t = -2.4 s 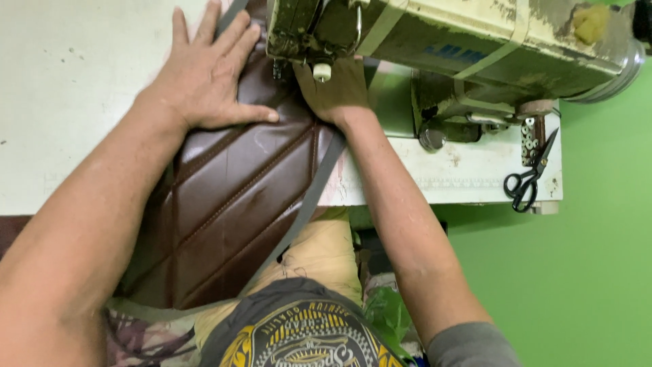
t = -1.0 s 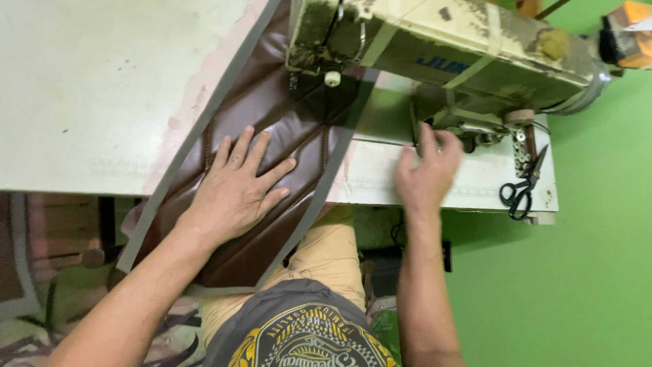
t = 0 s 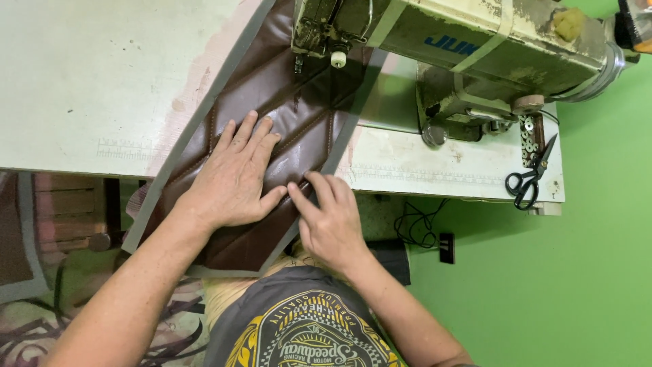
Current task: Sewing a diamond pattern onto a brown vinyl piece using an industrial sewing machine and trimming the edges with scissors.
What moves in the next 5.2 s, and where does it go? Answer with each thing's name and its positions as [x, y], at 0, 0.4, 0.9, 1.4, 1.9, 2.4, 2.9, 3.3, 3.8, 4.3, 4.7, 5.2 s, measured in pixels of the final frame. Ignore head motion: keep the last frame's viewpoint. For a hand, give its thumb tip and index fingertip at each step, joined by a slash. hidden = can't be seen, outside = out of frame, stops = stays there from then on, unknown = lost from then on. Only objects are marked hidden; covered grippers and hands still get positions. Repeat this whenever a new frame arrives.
brown quilted vinyl piece: [270, 117] [274, 114] [272, 107] [268, 94] [269, 78] [263, 65] [258, 55] [254, 50] [249, 44] [245, 31] [239, 25] [226, 8]
left hand: [285, 196]/[275, 139] [280, 190]/[278, 138] [280, 187]/[277, 130] [281, 177]/[273, 116] [282, 171]/[267, 100] [287, 168]/[269, 82] [284, 148]/[269, 61] [282, 130]/[271, 43] [284, 105]/[272, 21] [284, 82]/[270, 2] [270, 42]/outside [262, 31]/outside
right hand: [309, 208]/[289, 188] [321, 192]/[312, 162] [315, 175]/[315, 145] [315, 162]/[318, 134] [316, 156]/[315, 126] [318, 150]/[312, 123] [317, 131]/[312, 105] [321, 115]/[313, 91] [322, 95]/[315, 68] [320, 70]/[323, 73] [325, 64]/[338, 82] [332, 79]/[332, 94]

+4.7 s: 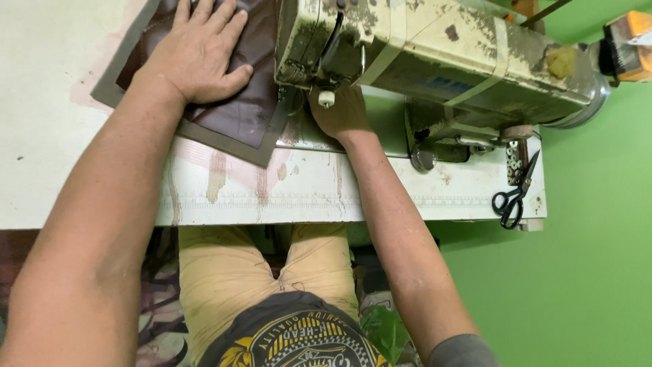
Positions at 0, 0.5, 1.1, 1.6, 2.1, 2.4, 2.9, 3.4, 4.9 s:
brown quilted vinyl piece: [216, 49] [201, 33] [183, 55] [184, 60] [194, 60] [193, 51] [191, 41] [195, 35] [209, 254]
left hand: [251, 69]/[245, 12] [242, 58]/[213, 7] [275, 120]/[278, 91] [271, 111]/[279, 88] [255, 104]/[279, 82] [257, 107]/[277, 85] [258, 97]/[272, 68] [230, 61]/[260, 18] [233, 139]/[229, 120]
right hand: [310, 88]/[324, 103] [319, 108]/[319, 120] [302, 158]/[293, 128] [306, 151]/[295, 125] [304, 153]/[295, 123] [304, 153]/[296, 123] [302, 136]/[293, 107] [302, 115]/[298, 87] [319, 149]/[315, 128]

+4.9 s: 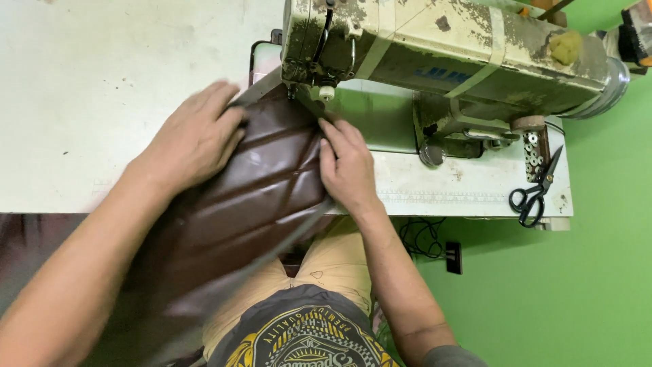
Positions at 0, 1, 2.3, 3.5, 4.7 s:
brown quilted vinyl piece: [219, 240] [268, 222] [267, 214] [263, 241] [250, 260]
left hand: [242, 133]/[238, 116] [271, 134]/[272, 97] [261, 207]/[267, 164] [291, 219]/[288, 186] [257, 205]/[265, 188]
right hand: [323, 143]/[320, 122] [321, 138]/[317, 114] [256, 299]/[256, 262] [414, 158]/[432, 149] [301, 189]/[284, 179]

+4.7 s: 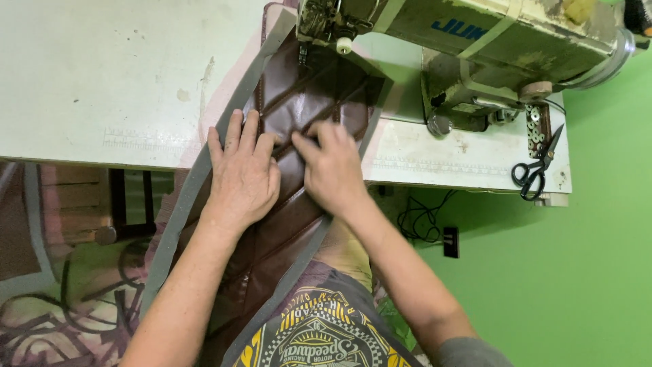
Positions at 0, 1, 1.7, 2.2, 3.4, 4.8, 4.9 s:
brown quilted vinyl piece: [260, 219] [277, 201] [272, 180] [266, 153] [227, 114] [210, 90] [210, 89]
left hand: [268, 163]/[276, 146] [290, 159]/[287, 113] [289, 151]/[279, 98] [284, 130]/[274, 76] [297, 156]/[262, 87] [285, 119]/[305, 98] [286, 115]/[305, 94]
right hand: [311, 150]/[294, 141] [322, 158]/[331, 127] [320, 149]/[337, 117] [318, 141]/[337, 110] [320, 94]/[332, 127] [321, 51]/[342, 74] [324, 48]/[339, 51]

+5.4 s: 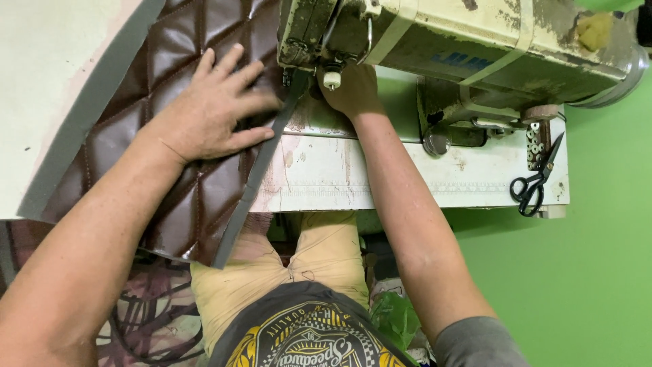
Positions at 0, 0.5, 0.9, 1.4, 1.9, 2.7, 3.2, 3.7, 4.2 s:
brown quilted vinyl piece: [183, 107] [194, 83] [209, 89] [220, 101] [209, 101] [156, 105] [98, 131] [90, 138] [99, 133]
black scissors: [537, 179] [537, 179] [537, 179] [537, 179] [537, 179] [537, 179] [537, 179] [550, 176] [554, 190]
left hand: [270, 137]/[278, 103] [274, 117]/[255, 43] [293, 117]/[239, 51] [156, 34]/outside [278, 113]/[264, 57] [230, 111]/[211, 55] [186, 159]/[170, 99] [204, 193]/[201, 175] [233, 277]/[246, 240]
right hand: [315, 69]/[339, 91] [347, 81]/[355, 85] [550, 130]/[516, 127] [641, 21]/[620, 37] [646, 81]/[618, 68] [635, 80]/[611, 95] [645, 47]/[631, 71] [527, 192]/[537, 189] [562, 187]/[550, 188]

